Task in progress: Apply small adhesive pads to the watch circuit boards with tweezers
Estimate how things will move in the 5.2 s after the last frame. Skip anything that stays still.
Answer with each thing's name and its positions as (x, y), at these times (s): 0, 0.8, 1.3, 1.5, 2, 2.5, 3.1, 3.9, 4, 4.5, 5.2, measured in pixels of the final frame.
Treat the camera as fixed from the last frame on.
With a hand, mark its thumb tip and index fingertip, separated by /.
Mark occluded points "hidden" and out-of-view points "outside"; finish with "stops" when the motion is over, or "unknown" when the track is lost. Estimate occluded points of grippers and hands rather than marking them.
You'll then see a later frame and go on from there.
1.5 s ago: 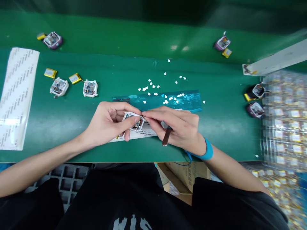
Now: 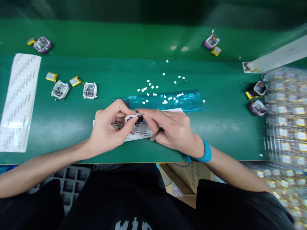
white watch case with yellow battery: (134, 119) (138, 134) (143, 132) (143, 129) (136, 126) (137, 125) (139, 124) (134, 116) (135, 117) (142, 115) (118, 89)
metal tweezers: (156, 134) (202, 121) (193, 114) (193, 115) (213, 96) (178, 107) (180, 107) (164, 104) (164, 104) (165, 117) (181, 126)
left hand: (138, 122)/(132, 120) (138, 133)/(146, 133) (138, 131)/(148, 129) (139, 130)/(148, 128) (140, 123)/(145, 118) (142, 130)/(150, 113) (142, 130)/(152, 115) (125, 117)/(135, 115) (125, 119)/(136, 117) (126, 121)/(137, 120) (115, 93)/(116, 103)
right hand: (145, 121)/(136, 113) (190, 112)/(178, 118) (173, 112)/(172, 115) (175, 114)/(175, 117) (195, 88)/(184, 100) (157, 105)/(152, 117) (155, 108)/(149, 123) (150, 109)/(144, 113) (150, 109)/(144, 114) (151, 117)/(143, 117) (157, 120)/(149, 112)

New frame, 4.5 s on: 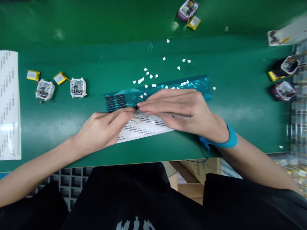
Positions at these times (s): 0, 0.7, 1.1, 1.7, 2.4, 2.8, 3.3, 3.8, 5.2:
white watch case with yellow battery: (136, 115) (94, 87) (107, 104) (102, 105) (103, 105) (102, 102) (103, 92) (59, 9) (59, 9)
purple watch case with yellow battery: (188, 10) (188, 10) (188, 10) (188, 10) (188, 10) (188, 10) (188, 10) (188, 10) (128, 118)
metal tweezers: (166, 113) (186, 128) (169, 149) (159, 148) (154, 151) (159, 148) (166, 144) (165, 138) (159, 132)
left hand: (121, 120)/(134, 118) (102, 90)/(104, 102) (116, 103)/(111, 107) (117, 107)/(105, 111) (120, 107)/(107, 114) (120, 104)/(112, 100) (120, 90)/(104, 78) unknown
right hand: (149, 114)/(139, 116) (156, 119)/(141, 114) (147, 137)/(135, 141) (141, 137)/(131, 133) (140, 139)/(130, 135) (140, 135)/(131, 130) (148, 130)/(137, 130) (147, 126)/(139, 122) (140, 119)/(139, 115)

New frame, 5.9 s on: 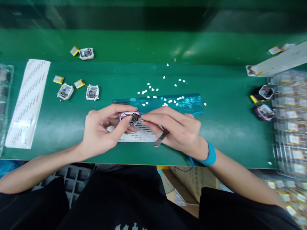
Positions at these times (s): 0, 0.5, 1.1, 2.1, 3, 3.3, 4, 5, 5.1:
purple watch case with yellow battery: (130, 118) (134, 131) (134, 130) (133, 123) (133, 126) (136, 126) (145, 140) (142, 137) (138, 131)
metal tweezers: (162, 136) (170, 140) (168, 144) (160, 143) (158, 129) (166, 119) (203, 135) (203, 117) (215, 109)
left hand: (134, 121)/(140, 113) (138, 129)/(144, 124) (140, 129)/(145, 123) (138, 122)/(141, 116) (136, 127)/(135, 123) (140, 131)/(141, 123) (145, 141)/(149, 135) (145, 138)/(149, 135) (142, 131)/(144, 127)
right hand: (146, 123)/(141, 119) (147, 123)/(143, 122) (148, 124)/(139, 121) (156, 124)/(142, 118) (138, 125)/(138, 121) (141, 124)/(144, 123) (188, 127)/(174, 124) (187, 110)/(173, 117) (194, 100)/(178, 108)

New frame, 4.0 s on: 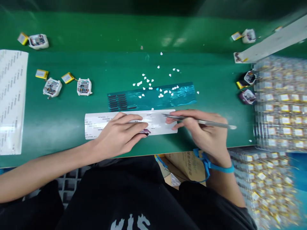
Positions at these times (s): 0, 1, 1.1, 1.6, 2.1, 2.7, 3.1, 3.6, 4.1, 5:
purple watch case with yellow battery: (144, 132) (143, 130) (140, 126) (127, 111) (127, 112) (126, 113) (123, 110) (130, 112) (138, 116) (132, 100)
metal tweezers: (199, 121) (199, 104) (213, 94) (169, 90) (164, 93) (165, 95) (189, 112) (160, 97) (162, 106) (169, 138)
left hand: (144, 133)/(148, 127) (144, 130)/(148, 126) (141, 123)/(143, 120) (135, 121)/(141, 102) (136, 123)/(142, 105) (136, 124)/(142, 106) (130, 111)/(137, 100) (127, 113)/(131, 111) (130, 116)/(133, 116) (124, 104)/(127, 97)
right hand: (185, 116)/(171, 114) (185, 98)/(170, 106) (192, 87)/(176, 96) (145, 92)/(137, 106) (141, 95)/(139, 113) (142, 97)/(138, 115) (161, 105)/(146, 107) (143, 102)/(143, 112) (146, 104)/(140, 103) (148, 126)/(138, 118)

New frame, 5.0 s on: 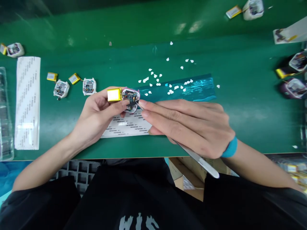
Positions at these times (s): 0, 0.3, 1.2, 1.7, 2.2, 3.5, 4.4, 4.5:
purple watch case with yellow battery: (130, 100) (119, 98) (124, 102) (117, 93) (89, 58) (42, 34) stops
white watch case with yellow battery: (253, 9) (253, 9) (253, 9) (253, 9) (253, 9) (221, 9) (121, 106) (119, 106)
metal tweezers: (178, 142) (167, 141) (179, 142) (170, 136) (170, 135) hidden (153, 101) (156, 101)
left hand: (128, 103)/(131, 96) (124, 99)/(115, 102) (132, 103)/(125, 99) (128, 99)/(123, 90) (88, 61)/(82, 50) (119, 103)/(124, 109) (131, 106)/(141, 95) (129, 105)/(139, 94)
right hand: (154, 127)/(141, 118) (146, 127)/(135, 126) (147, 127)/(138, 120) (146, 124)/(137, 119) (145, 120)/(136, 114) (210, 15)/outside (138, 114)/(129, 94) (142, 111)/(132, 97)

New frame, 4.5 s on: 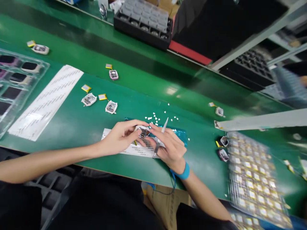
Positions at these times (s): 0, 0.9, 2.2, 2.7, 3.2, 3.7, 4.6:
white watch case with yellow battery: (142, 132) (143, 137) (144, 140) (146, 137) (142, 142) (140, 143) (143, 138)
metal tweezers: (161, 137) (160, 145) (162, 141) (161, 140) (160, 139) (156, 137) (158, 138)
left hand: (143, 132)/(150, 127) (141, 138)/(151, 132) (141, 139)/(148, 139) (141, 139)/(149, 140) (144, 145)/(149, 144) (145, 145)/(147, 148) (142, 139)/(144, 135)
right hand: (147, 138)/(149, 128) (149, 147)/(144, 144) (149, 140)/(149, 141) (149, 137)/(148, 141) (152, 143)/(149, 139) (153, 143)/(146, 139) (153, 139)/(148, 134)

